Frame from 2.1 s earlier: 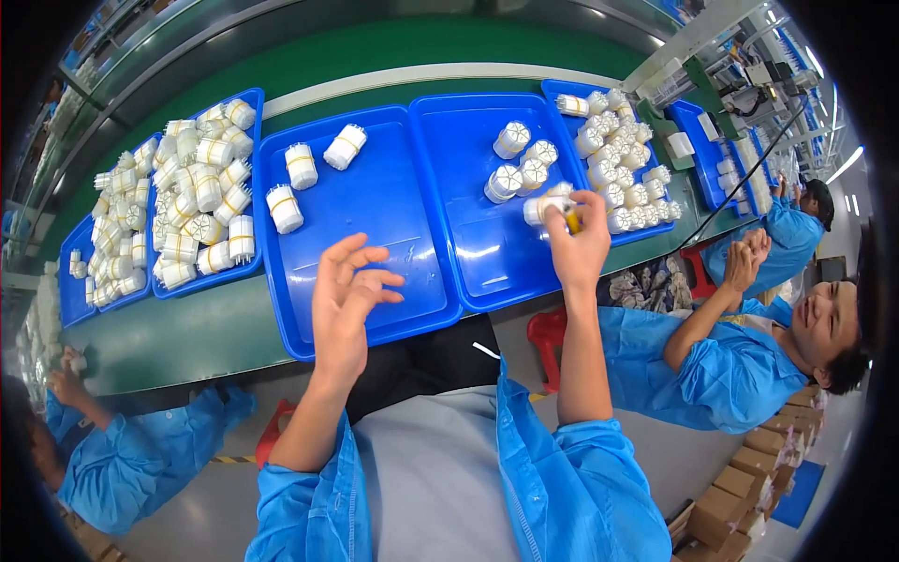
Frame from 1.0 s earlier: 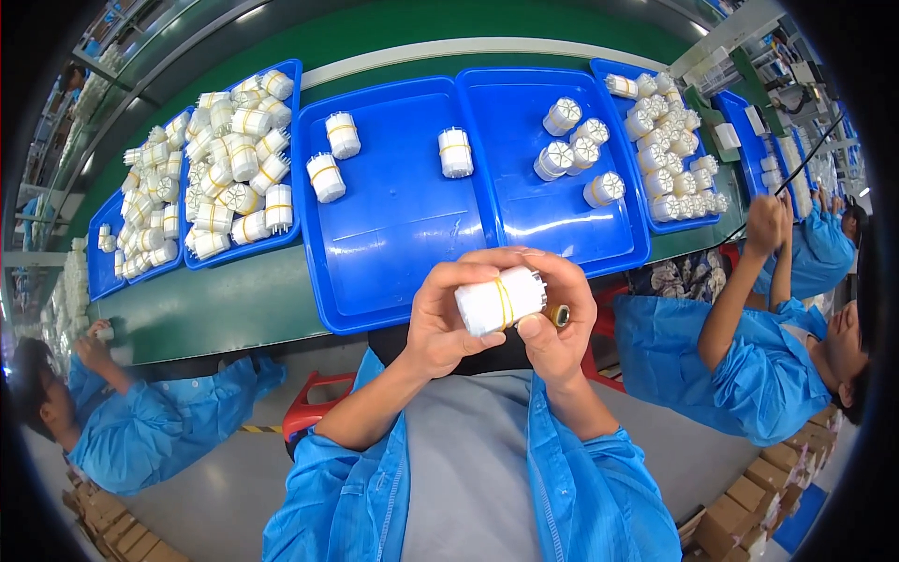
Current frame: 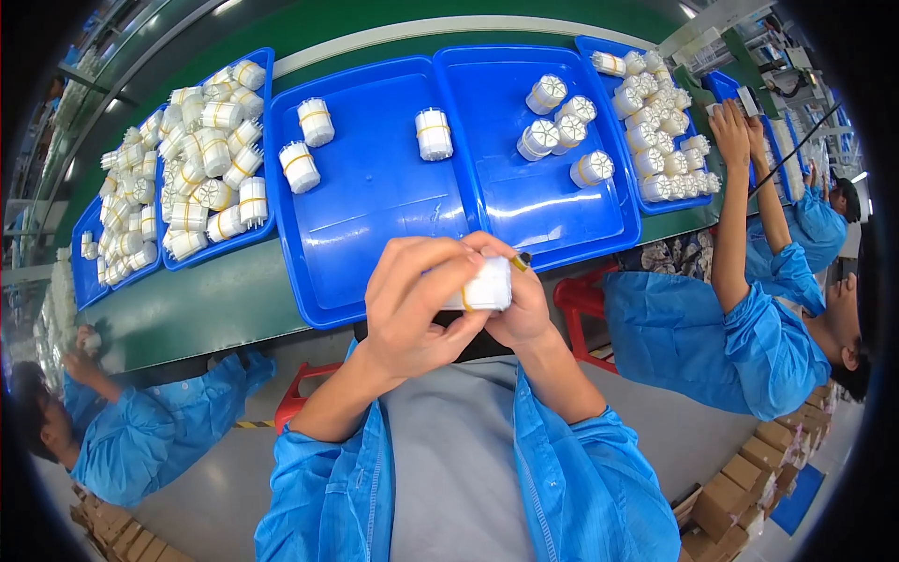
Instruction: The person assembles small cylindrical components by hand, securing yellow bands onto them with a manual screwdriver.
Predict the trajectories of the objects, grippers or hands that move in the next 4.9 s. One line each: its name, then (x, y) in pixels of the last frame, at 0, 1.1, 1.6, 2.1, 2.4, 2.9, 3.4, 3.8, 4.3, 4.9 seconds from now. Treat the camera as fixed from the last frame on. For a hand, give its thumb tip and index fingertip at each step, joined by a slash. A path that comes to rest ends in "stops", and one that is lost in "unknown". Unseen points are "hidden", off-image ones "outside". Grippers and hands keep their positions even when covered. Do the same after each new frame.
yellow-handled screwdriver: (518, 263) (542, 274) (614, 178) (571, 285) (566, 290) (550, 287) (578, 288) (598, 278) (587, 282) (608, 264)
white cylindrical bundle with yellow band: (478, 284) (429, 271) (359, 152) stops
white cylindrical bundle with yellow band: (591, 169) (591, 169) (595, 172) (507, 265) (495, 283) (501, 318) (413, 267) (452, 298) (452, 299) (442, 290)
left hand: (479, 292)/(478, 262) (419, 279)/(437, 232) (384, 240)/(403, 208) (488, 290)/(493, 240) (493, 321)/(471, 258) (506, 333)/(495, 324) (409, 266)/(434, 214) (466, 301)/(480, 268) (486, 320)/(483, 281) (455, 289)/(463, 246)
right hand: (496, 248)/(462, 244) (533, 245)/(509, 256) (593, 163)/(610, 162) (539, 288)/(531, 229) (536, 294)/(516, 226) (546, 308)/(471, 270) (623, 276)/(567, 301) (657, 246)/(582, 299) (640, 248)/(572, 303) (655, 229)/(599, 282)

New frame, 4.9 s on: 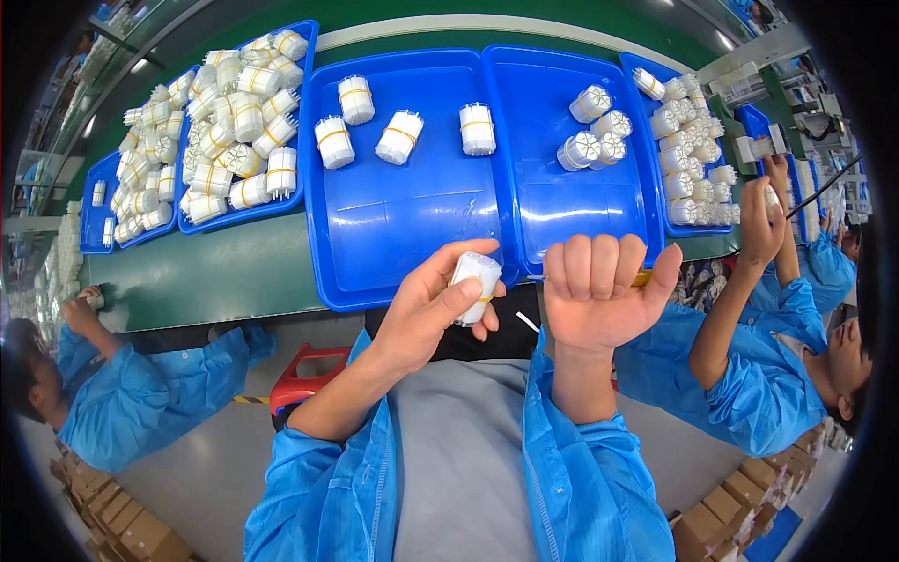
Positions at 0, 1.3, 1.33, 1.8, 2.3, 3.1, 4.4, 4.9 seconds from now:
yellow-handled screwdriver: (635, 278) (617, 279) (616, 279) (616, 280) (623, 269) (633, 253) (572, 280) (545, 262)
white cylindrical bundle with yellow band: (473, 285) (458, 290) (459, 290) (455, 303) (459, 308) (440, 176) (429, 261) (429, 261)
white cylindrical bundle with yellow band: (577, 152) (577, 152) (577, 152) (577, 152) (577, 152) (577, 152) (513, 303) (518, 303)
left hand: (483, 286)/(493, 243) (470, 299)/(488, 256) (471, 300)/(489, 258) (450, 315)/(494, 266) (473, 350)/(501, 282) (399, 211)/(448, 197) (525, 316)/(514, 293) (516, 296)/(537, 302)
right hand: (682, 250)/(624, 295) (656, 242)/(604, 291) stops

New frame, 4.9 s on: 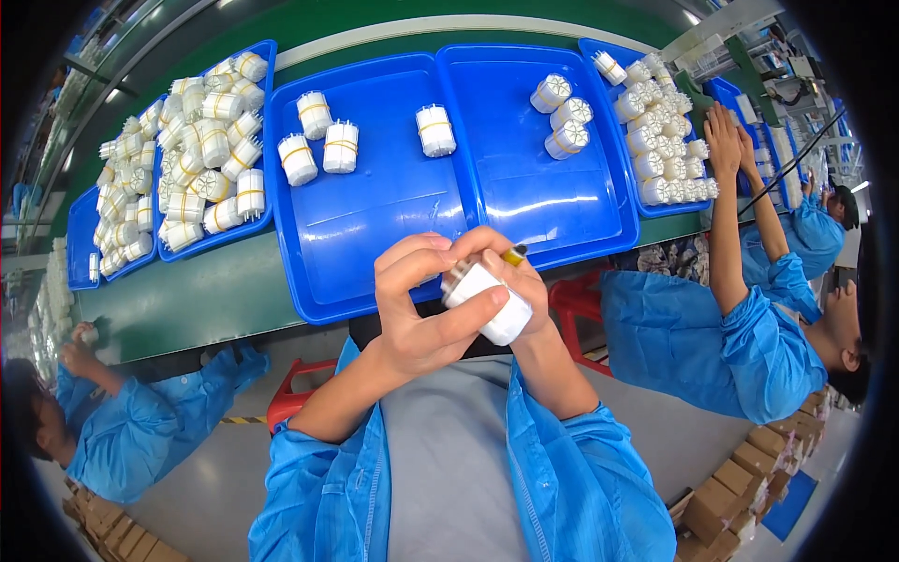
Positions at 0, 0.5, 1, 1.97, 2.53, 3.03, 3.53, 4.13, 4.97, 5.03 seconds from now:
yellow-handled screwdriver: (511, 257) (485, 253) (493, 265) (597, 289) (609, 270) (602, 273) hidden hidden (595, 152) (588, 147)
white cylindrical bundle with yellow band: (487, 301) (469, 285) (439, 266) (455, 284) (446, 280) (436, 286) (446, 304) (439, 305) (401, 137) (401, 137)
left hand: (487, 294)/(504, 298) (474, 301)/(474, 259) (460, 280)/(438, 232) (472, 304)/(466, 251) (435, 267)/(460, 242) (417, 266)/(466, 250) (425, 298)/(468, 257) (408, 291)/(452, 258) (330, 210)/(383, 179) (338, 216)/(383, 185)
right hand: (503, 255)/(457, 251) (463, 265)/(444, 259) (460, 263)/(438, 263) (644, 269)/(582, 311) (639, 235)/(596, 285) (632, 237)/(590, 290) unknown

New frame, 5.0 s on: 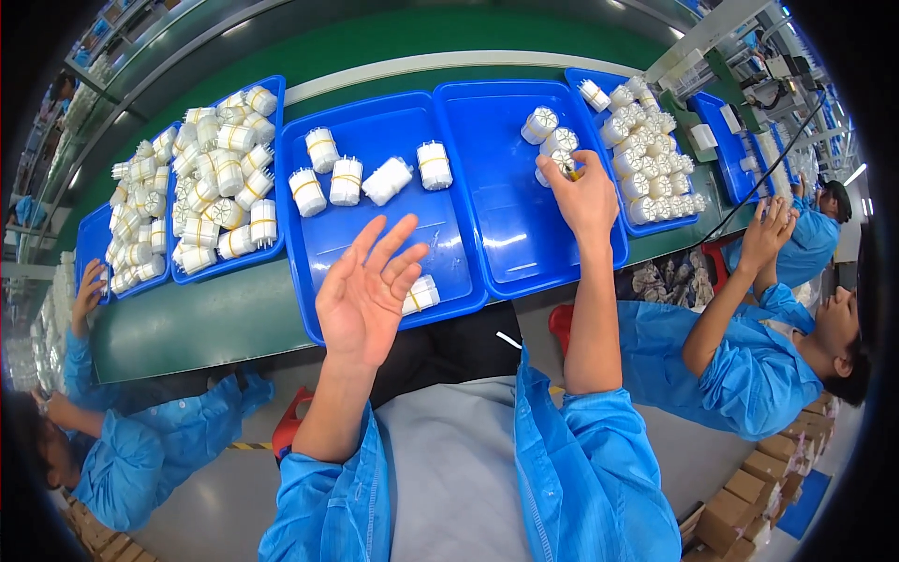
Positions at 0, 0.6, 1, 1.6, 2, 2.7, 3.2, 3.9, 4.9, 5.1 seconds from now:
yellow-handled screwdriver: (575, 173) (506, 308) (529, 309) (512, 296) (509, 282) (607, 316) (571, 292) (580, 307) stops
white cylindrical bundle with yellow band: (553, 169) (457, 274) (465, 309) (488, 337) (473, 319) (453, 314) stops
left hand: (346, 245)/(386, 216) (467, 297)/(458, 246) (471, 338)/(458, 274) (495, 336)/(503, 339) (477, 333)/(478, 300) (474, 327)/(460, 282) (475, 333)/(461, 287) (462, 322)/(470, 289) (444, 309)/(463, 283) (445, 327)/(461, 284)
right hand: (548, 162)/(581, 159) (498, 276)/(465, 268) (503, 316)/(475, 270) (513, 303)/(449, 296) (486, 275)/(456, 285) (647, 298)/(589, 335) (595, 254)/(562, 310) (615, 274)/(568, 326) (608, 264)/(567, 318) (615, 271)/(571, 323)

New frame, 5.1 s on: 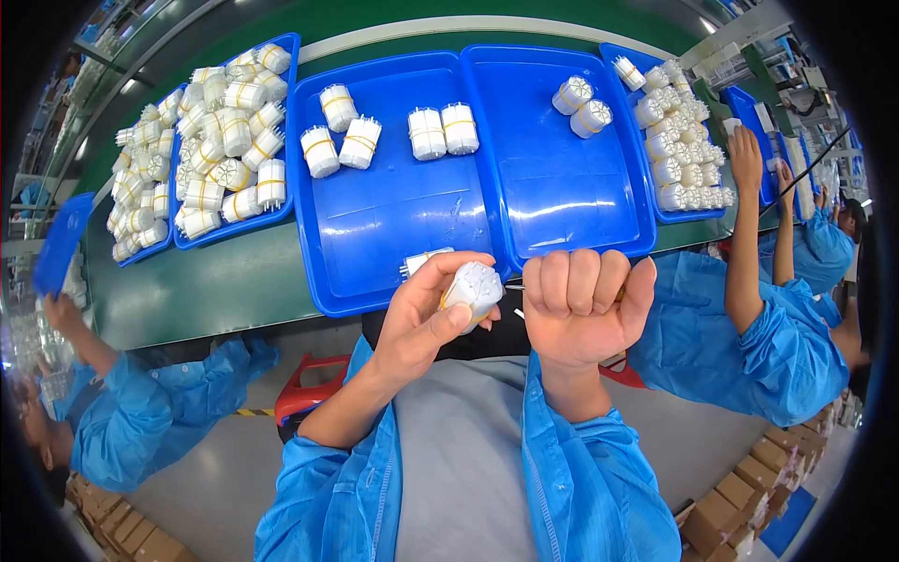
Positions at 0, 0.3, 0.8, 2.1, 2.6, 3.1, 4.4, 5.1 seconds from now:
yellow-handled screwdriver: (618, 292) (625, 292) (626, 272) (566, 291) (567, 286) (542, 263) (620, 289) (632, 292)
white cylindrical bundle with yellow band: (471, 292) (474, 300) (414, 216) (392, 152) stops
white cylindrical bundle with yellow band: (590, 118) (590, 118) (590, 118) (499, 282) (523, 306) (506, 288) (472, 284) (478, 284)
left hand: (467, 304)/(485, 259) (463, 318)/(480, 254) (388, 200)/(430, 192) (502, 323)/(486, 241) (526, 322)/(503, 296) (496, 294)/(506, 288) (493, 294)/(472, 256) (463, 271)/(491, 263)
right hand: (652, 260)/(602, 311) (658, 260)/(611, 309) (653, 237)/(617, 285) (537, 297)/(514, 229) (556, 291)/(496, 257) (515, 255)/(468, 238) (656, 263)/(605, 302) (668, 269)/(615, 307)

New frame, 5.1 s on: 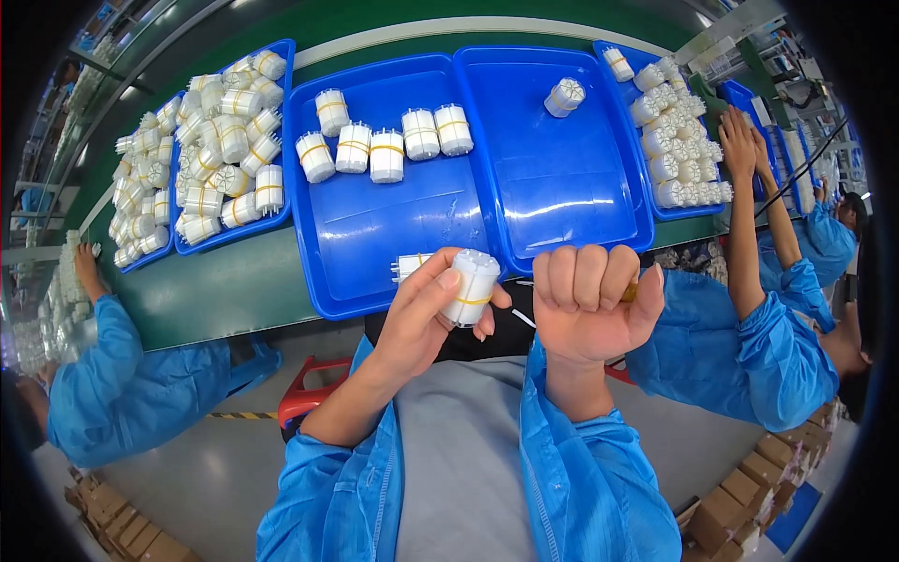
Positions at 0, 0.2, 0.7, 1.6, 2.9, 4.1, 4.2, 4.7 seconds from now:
yellow-handled screwdriver: (627, 292) (626, 300) (544, 286) (462, 296) (459, 296) (576, 94) (588, 100) hidden
white cylindrical bundle with yellow band: (469, 287) (466, 294) (458, 307) (441, 303) (433, 304) (427, 195) stops
white cylindrical bundle with yellow band: (565, 97) (565, 97) (565, 97) (565, 97) (565, 97) (563, 98) (551, 99) (458, 243)
left hand: (458, 273)/(487, 265) (488, 317)/(490, 274) (494, 337)/(485, 286) (466, 311)/(459, 283) (458, 306)/(447, 283) (387, 232)/(402, 201) (385, 259)/(378, 210) (466, 261)/(460, 203)
right hand: (663, 270)/(610, 308) (662, 276)/(609, 314) (569, 244)/(519, 279) (476, 288)/(483, 281) (469, 292)/(478, 290) (557, 101)/(584, 89) (565, 89)/(563, 85) (508, 246)/(501, 237)

